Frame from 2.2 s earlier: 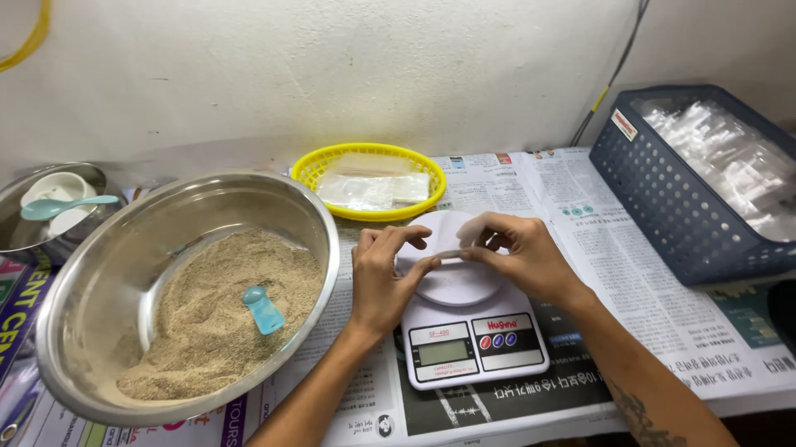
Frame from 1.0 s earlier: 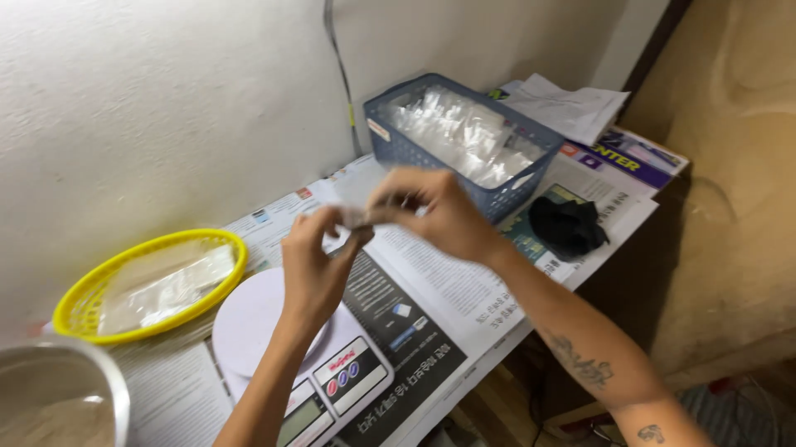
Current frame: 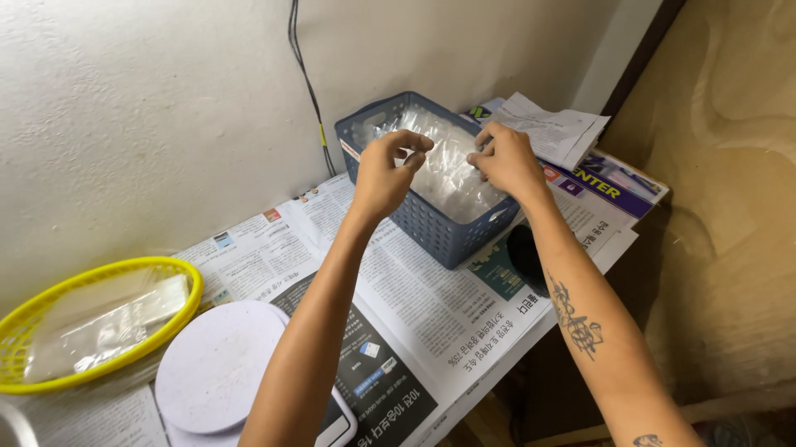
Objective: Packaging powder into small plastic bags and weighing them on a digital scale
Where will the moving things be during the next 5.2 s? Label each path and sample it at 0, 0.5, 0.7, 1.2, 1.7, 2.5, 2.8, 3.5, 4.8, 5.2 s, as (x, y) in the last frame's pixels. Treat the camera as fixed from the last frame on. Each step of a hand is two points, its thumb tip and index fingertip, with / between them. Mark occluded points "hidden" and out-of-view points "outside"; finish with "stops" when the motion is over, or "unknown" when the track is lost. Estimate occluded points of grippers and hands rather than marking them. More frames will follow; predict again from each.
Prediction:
small clear plastic bag: hidden hidden hidden hidden (160, 344) (162, 414) (154, 412) (160, 409) (117, 440) (137, 433)
left hand: (422, 154)/(433, 142) (283, 339)/(318, 265) (224, 377)/(233, 355) (171, 412)/(181, 404) (139, 399)/(124, 381) (160, 399)/(153, 404) (142, 397)/(145, 385) (153, 391)/(141, 401) (148, 433)/(126, 378) (184, 408)/(169, 399)
right hand: (472, 159)/(476, 148) (500, 111)/(498, 81) (397, 149)/(388, 135) (128, 325)/(130, 294) (165, 318)/(167, 313) (144, 404)/(164, 398) (144, 391)/(156, 409) (146, 417)/(140, 365) (117, 437)/(137, 435) outside

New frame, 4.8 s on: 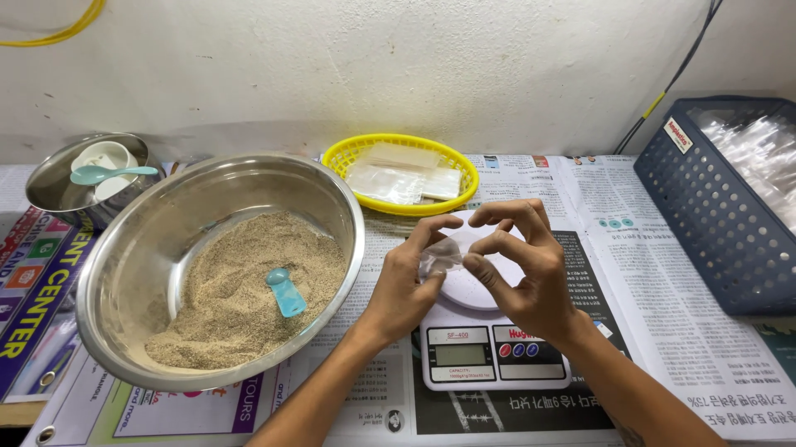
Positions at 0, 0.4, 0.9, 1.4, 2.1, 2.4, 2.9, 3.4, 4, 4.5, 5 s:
small clear plastic bag: (443, 257) (446, 262) (460, 272) (324, 295) (110, 191) (115, 197) (95, 202) (71, 196) (97, 193) (101, 190) (108, 191)
blue plastic measuring scoop: (286, 293) (286, 293) (286, 293) (286, 293) (272, 301) (275, 321) (244, 267) (283, 236) (240, 235) (173, 287) (221, 218)
left hand: (444, 267)/(462, 219) (464, 267)/(461, 253) (479, 283)/(458, 278) (348, 285)/(333, 284) (143, 190)/(121, 205) (150, 197)/(125, 210) (131, 194)/(111, 214) (106, 188)/(95, 209) (133, 188)/(121, 207) (136, 190)/(122, 204) (141, 191)/(127, 203)
right hand: (461, 254)/(469, 262) (448, 268)/(447, 275) (516, 213)/(499, 201) (375, 286)/(366, 276) (248, 318)/(223, 317) (235, 343)/(213, 344) (187, 286)/(199, 279) (252, 229)/(271, 229) (248, 230)/(247, 237) (163, 279)/(166, 288) (208, 214)/(200, 217)

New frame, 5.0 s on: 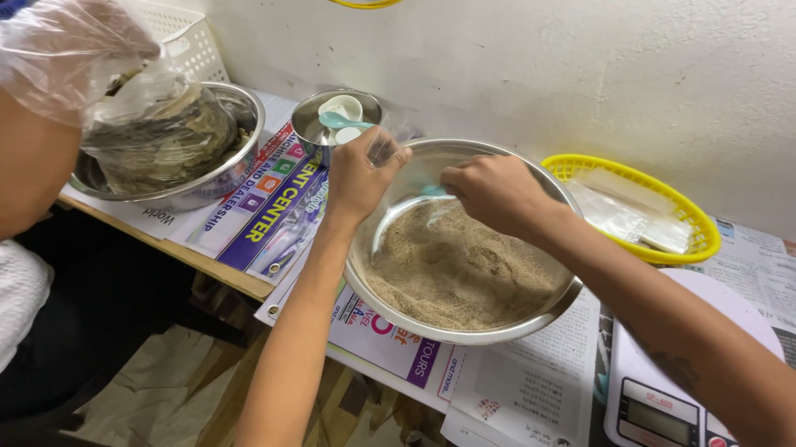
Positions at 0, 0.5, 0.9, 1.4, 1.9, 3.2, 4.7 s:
blue plastic measuring scoop: (435, 191) (430, 267) (468, 187) (461, 273) hidden (444, 232) (436, 226)
left hand: (411, 150)/(395, 156) (414, 154)/(393, 163) (411, 152)/(398, 158) (416, 160)/(404, 164) (421, 161)/(403, 169) (410, 165)/(397, 135) (408, 164)/(401, 133)
right hand: (451, 187)/(440, 187) (479, 266)/(441, 264) (483, 182)/(484, 188) (495, 275)/(503, 282) (502, 289)/(501, 293) (453, 231)/(441, 231) (440, 225)/(436, 230)

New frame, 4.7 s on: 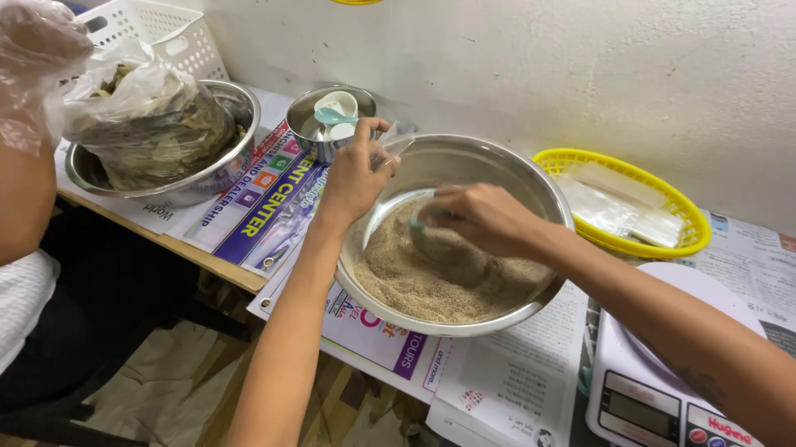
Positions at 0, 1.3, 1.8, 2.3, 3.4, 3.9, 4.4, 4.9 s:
small clear plastic bag: (392, 143) (396, 151) (396, 151) (395, 149) (395, 150) (416, 177) (386, 140) (392, 148)
blue plastic measuring scoop: (420, 222) (429, 206) (420, 184) (390, 234) (411, 251) (485, 172) (404, 197) (396, 229)
left hand: (397, 161)/(390, 130) (402, 165)/(396, 134) (403, 163)/(396, 130) (405, 161)/(393, 130) (401, 164)/(399, 132) (422, 194)/(410, 185) (391, 151)/(384, 135) (398, 160)/(391, 141)
right hand: (426, 221)/(423, 226) (435, 201)/(429, 205) (422, 176)/(422, 179) (419, 244)/(396, 238) (426, 268)/(417, 267) (486, 167)/(487, 164) (412, 185)/(408, 188) (406, 211)/(405, 224)

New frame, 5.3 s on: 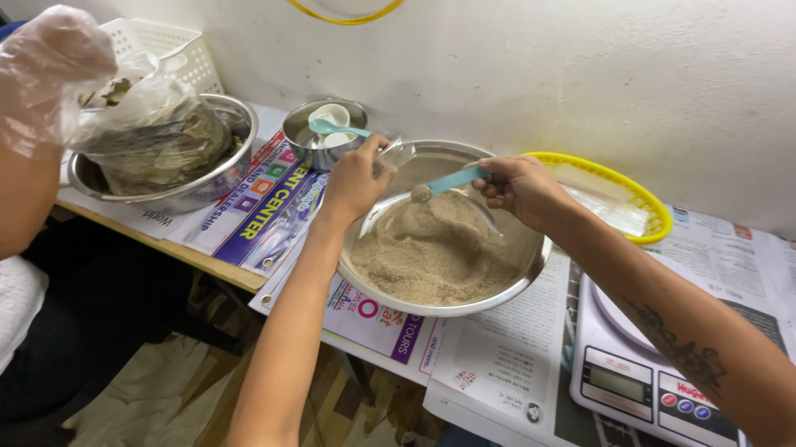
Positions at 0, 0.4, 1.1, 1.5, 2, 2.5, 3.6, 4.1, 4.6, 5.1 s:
small clear plastic bag: (388, 156) (397, 161) (408, 179) (405, 183) (407, 179) (407, 178) (402, 159) (505, 164) (706, 251) (671, 276)
blue plastic measuring scoop: (450, 183) (487, 163) (491, 155) (445, 154) (465, 144) (463, 149) (483, 199) (497, 277) stops
left hand: (396, 173)/(390, 151) (399, 177)/(396, 157) (422, 203)/(401, 193) (424, 206)/(406, 197) (431, 207)/(412, 201) (429, 205)/(417, 201) (419, 140)/(407, 143) (511, 132)/(539, 154) (708, 269)/(695, 211) (669, 284)/(663, 275)
right hand: (479, 165)/(479, 173) (516, 149)/(509, 154) (528, 140)/(519, 143) (469, 131)/(462, 136) (498, 125)/(487, 128) (495, 134)/(488, 137) (506, 193)/(505, 178) (586, 228)/(585, 222) (721, 266)/(726, 254) (678, 291)/(685, 277)

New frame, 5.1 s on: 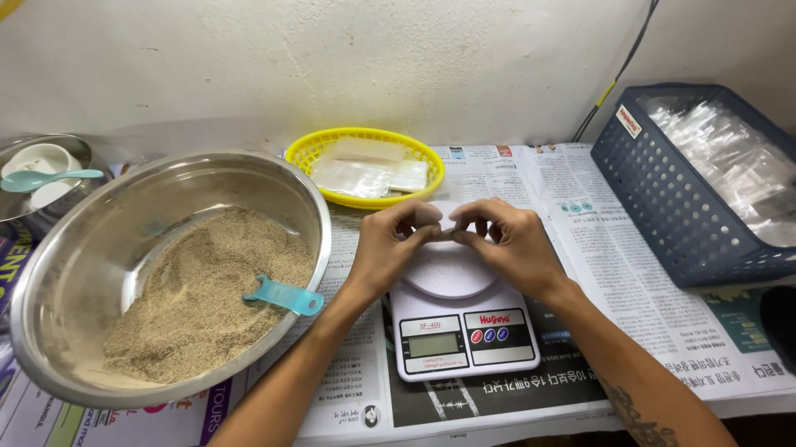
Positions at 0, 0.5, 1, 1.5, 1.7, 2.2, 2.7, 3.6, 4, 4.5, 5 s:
small clear plastic bag: (445, 223) (450, 220) (454, 233) (455, 237) (453, 234) (440, 241) (454, 252) outside (775, 186) hidden hidden
left hand: (448, 230)/(441, 224) (444, 246)/(436, 233) (447, 247)/(440, 229) (452, 251)/(440, 234) (455, 249)/(446, 245) (444, 231)/(438, 232) (448, 234)/(443, 235) (754, 176)/(742, 184) (740, 203)/(712, 206) (689, 203)/(708, 196) (403, 234)/(368, 200)
right hand: (454, 235)/(454, 221) (450, 242)/(453, 226) (456, 234)/(456, 226) (449, 252)/(459, 241) (449, 251)/(460, 237) (449, 252)/(445, 243) (456, 233)/(456, 241) outside outside/(795, 161) outside (395, 182)/(392, 172)

